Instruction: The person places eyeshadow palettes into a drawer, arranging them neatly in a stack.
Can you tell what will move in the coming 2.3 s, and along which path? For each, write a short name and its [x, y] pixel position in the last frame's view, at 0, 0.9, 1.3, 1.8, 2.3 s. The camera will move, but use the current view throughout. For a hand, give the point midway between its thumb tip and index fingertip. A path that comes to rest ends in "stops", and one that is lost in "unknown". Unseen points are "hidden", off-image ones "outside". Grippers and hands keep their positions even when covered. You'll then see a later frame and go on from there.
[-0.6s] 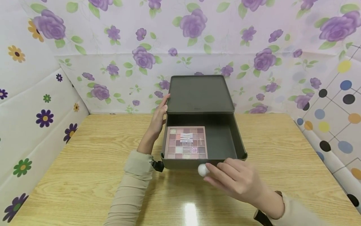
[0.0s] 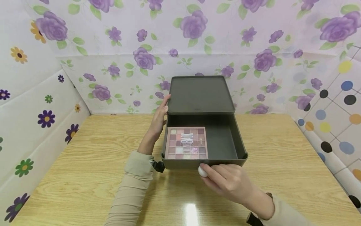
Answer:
dark green drawer with white knob: [204, 160] [204, 151] [204, 143] [202, 132] hidden
right hand: [200, 169] [200, 158] [199, 150] [197, 138] unknown

